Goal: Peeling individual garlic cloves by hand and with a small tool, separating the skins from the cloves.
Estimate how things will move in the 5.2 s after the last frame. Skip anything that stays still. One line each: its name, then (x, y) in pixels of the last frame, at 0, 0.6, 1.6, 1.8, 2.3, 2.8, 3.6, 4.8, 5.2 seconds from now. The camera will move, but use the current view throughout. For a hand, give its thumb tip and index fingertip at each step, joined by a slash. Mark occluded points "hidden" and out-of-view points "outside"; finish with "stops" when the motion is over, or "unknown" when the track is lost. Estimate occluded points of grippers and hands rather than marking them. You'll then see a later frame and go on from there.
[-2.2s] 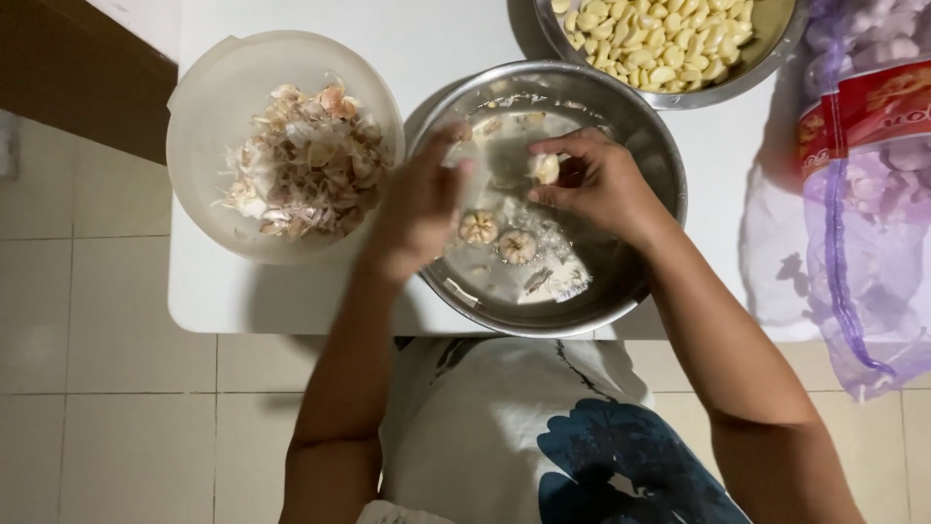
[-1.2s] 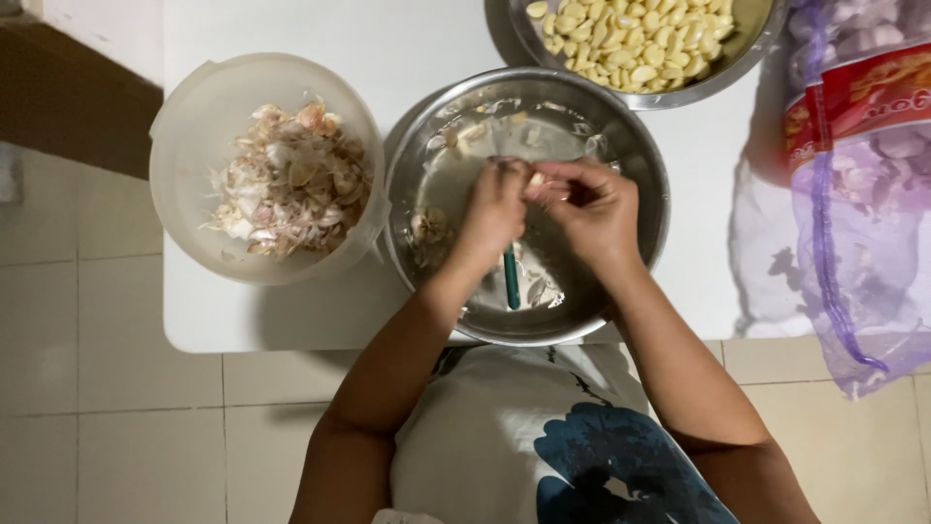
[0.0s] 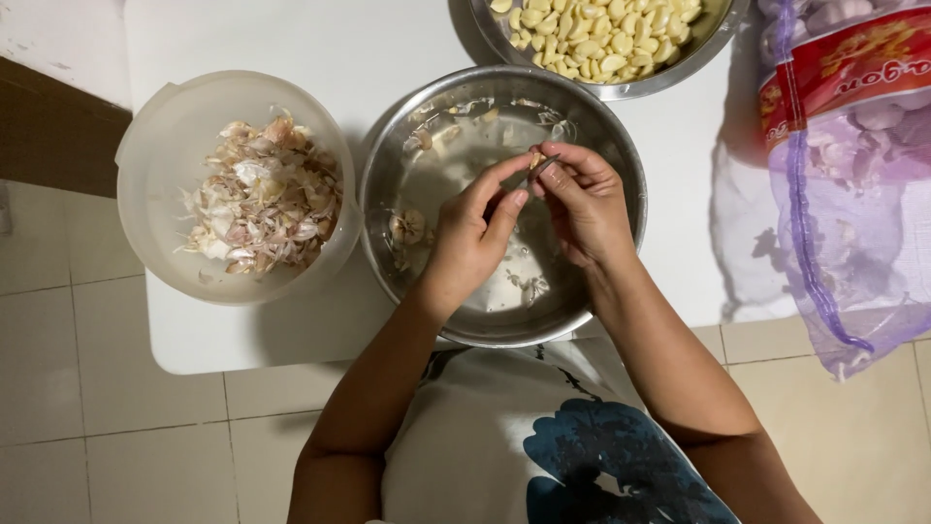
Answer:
small knife with teal handle: (509, 189) (502, 193) (489, 208) (505, 181) (476, 166) (508, 196) (495, 211) (489, 220) (498, 224)
garlic clove: (537, 162) (533, 171) (516, 173) (521, 173) (532, 168) (530, 167) (528, 170) (518, 176) (524, 178)
left hand: (525, 186)/(538, 148) (516, 193)/(529, 162) (495, 184)/(507, 168) (502, 185)/(512, 169) (467, 180)/(476, 157) (515, 197)/(520, 169) (501, 196)/(514, 171) (493, 197)/(505, 173) (503, 205)/(512, 176)
right hand: (543, 166)/(547, 150) (538, 174)/(540, 158) (519, 179)/(524, 157) (524, 181)/(531, 162) (543, 183)/(542, 147) (541, 181)/(547, 156) (536, 176)/(544, 149) (530, 173)/(530, 158) (528, 179)/(529, 160)

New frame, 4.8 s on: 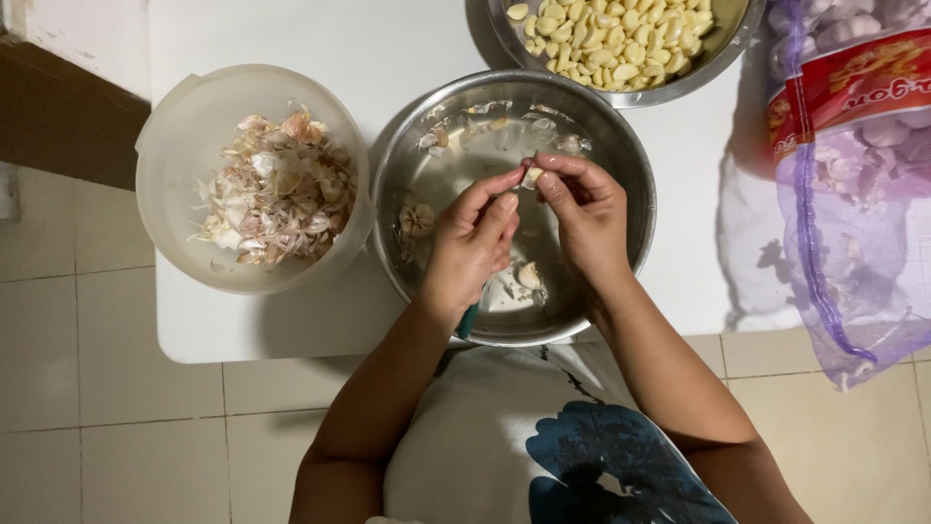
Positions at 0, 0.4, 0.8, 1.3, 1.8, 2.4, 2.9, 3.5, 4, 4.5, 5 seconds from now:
small knife with teal handle: (502, 218) (510, 223) (505, 222) (519, 200) (526, 197) (524, 200) (521, 202) (496, 233) (515, 201) (516, 207) (404, 219)
garlic clove: (532, 176) (538, 178) (529, 183) (536, 175) (545, 170) (540, 172) (541, 175) (536, 178) (534, 181) (536, 176) (574, 141)
left hand: (508, 196)/(520, 173) (516, 203)/(526, 176) (506, 202)/(516, 175) (520, 202)/(527, 161) (529, 207)/(543, 166) (519, 213)/(530, 175) (516, 207)/(530, 177) (505, 209)/(513, 167) (507, 206)/(521, 173) (509, 208)/(519, 174) (401, 188)/(413, 140)
right hand: (544, 174)/(545, 159) (542, 179)/(544, 161) (556, 177)/(540, 163) (547, 179)/(545, 162) (548, 180)/(552, 164) (544, 180)/(549, 165) (538, 189)/(550, 166) (547, 184)/(540, 165) (540, 184)/(545, 168) (548, 179)/(545, 163) (581, 142)/(576, 128)

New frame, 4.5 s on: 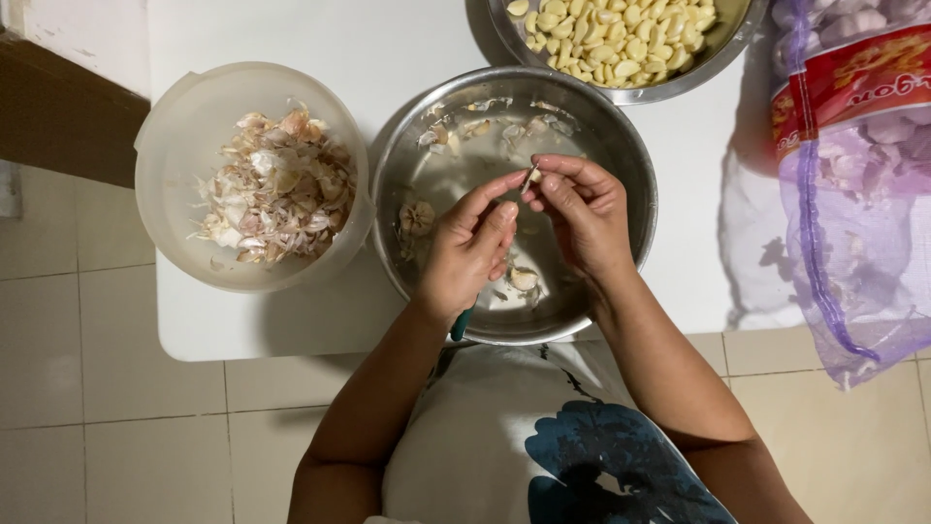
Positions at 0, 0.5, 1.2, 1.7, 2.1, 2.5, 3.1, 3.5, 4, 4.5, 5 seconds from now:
small knife with teal handle: (514, 205) (401, 219) (317, 218) (268, 218) (433, 226) (504, 201) (499, 202) (498, 197) (515, 169) (501, 202) (513, 186)
garlic clove: (534, 175) (573, 139) hidden hidden hidden hidden hidden hidden hidden hidden hidden
garlic clove: (522, 277) (522, 277) (522, 277) (522, 277) (523, 228) (523, 167) (521, 173) (518, 175) (535, 161) (536, 162) (526, 169)
left hand: (507, 207)/(517, 173) (397, 187)/(409, 139) (244, 193)/(247, 149) (248, 194)/(250, 175) (441, 189)/(441, 158) (505, 212)/(497, 164) (502, 215)/(506, 164) (506, 206)/(512, 162) (512, 179)/(513, 151) (502, 168)/(515, 168) (514, 190)/(518, 151)
right hand: (546, 177)/(543, 161) (580, 140)/(574, 126) (504, 144)/(480, 123) (519, 237)/(534, 227) (545, 233)/(546, 224) (528, 175)/(522, 164) (537, 175)/(532, 156) (528, 178)/(534, 156) (530, 168)/(543, 146) (541, 176)/(542, 146) (534, 181)/(538, 146)

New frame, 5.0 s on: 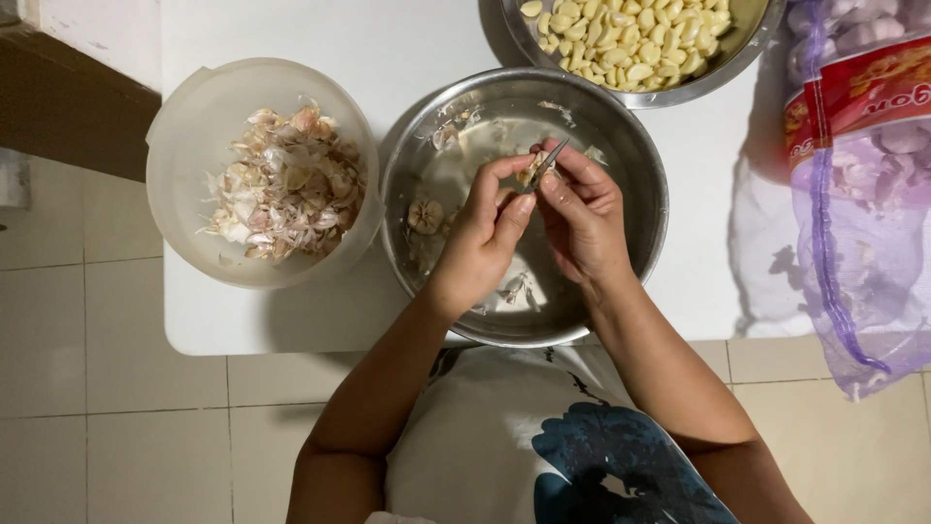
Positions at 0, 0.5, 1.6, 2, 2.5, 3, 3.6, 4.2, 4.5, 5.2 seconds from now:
small knife with teal handle: (527, 188) (520, 187) hidden hidden (511, 202) (510, 199) (519, 179) (516, 179) (518, 173) (515, 196)
left hand: (528, 191)/(532, 152) (516, 189)/(522, 171) (300, 164)/(259, 99) (330, 161)/(305, 127) (519, 214)/(528, 164) (520, 203)/(530, 164) (513, 181)/(525, 166) (516, 185)/(530, 159) (521, 178)/(531, 154) (512, 190)/(524, 168)

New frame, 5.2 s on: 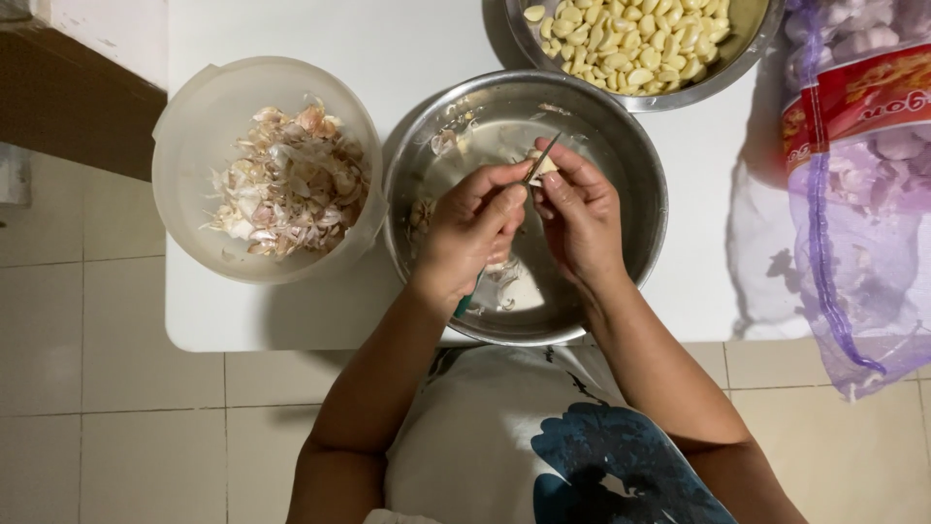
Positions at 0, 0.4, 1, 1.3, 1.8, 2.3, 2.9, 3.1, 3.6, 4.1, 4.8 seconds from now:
small knife with teal handle: (518, 195) (503, 231) (388, 198) (327, 181) (421, 190) (523, 200) (504, 199) (475, 215) (511, 198) (499, 219) (469, 232)
left hand: (515, 189)/(527, 168) (512, 210)/(529, 189) (434, 200)/(443, 175) (324, 175)/(337, 140) (417, 197)/(404, 139) (520, 221)/(539, 173) (498, 200)/(517, 168) (479, 187)/(495, 152) (509, 209)/(521, 162) (502, 205)/(516, 170) (470, 194)/(487, 143)
right hand: (548, 178)/(542, 145) (545, 184)/(532, 157) (554, 169)/(535, 149) (555, 169)/(540, 139) (550, 173)/(531, 147) (544, 179)/(526, 158) (541, 182)/(530, 158) (540, 179)/(528, 161) (544, 175)/(541, 158) (546, 174)/(542, 161) (558, 172)/(554, 152)

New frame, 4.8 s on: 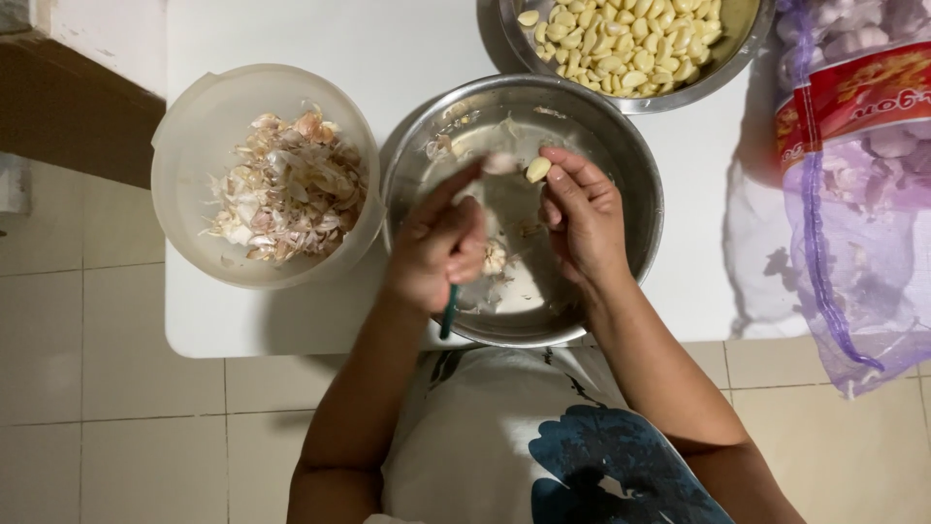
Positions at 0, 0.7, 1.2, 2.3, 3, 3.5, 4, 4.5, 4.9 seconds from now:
small knife with teal handle: (465, 233) (276, 178) (451, 204) (519, 213) (511, 198) (512, 190) (513, 202) (511, 194) (506, 203)
garlic clove: hidden (528, 221) (517, 182) (537, 179) (527, 186) (533, 187) (528, 185) (532, 186) (527, 175)
left hand: (467, 195)/(482, 145) (271, 190)/(261, 146) (469, 206)/(479, 163) (505, 223)/(518, 169) (518, 206)/(524, 168) (509, 204)/(514, 171) (516, 218)/(528, 173) (501, 205)/(513, 178) (509, 215)/(523, 170)
right hand: (554, 174)/(550, 154) (558, 168)/(548, 156) (516, 200)/(510, 172) (546, 187)/(548, 162) (537, 195)/(541, 166) (544, 188)/(536, 166) (541, 189)/(541, 163) (545, 189)/(536, 167) (538, 198)/(548, 159)

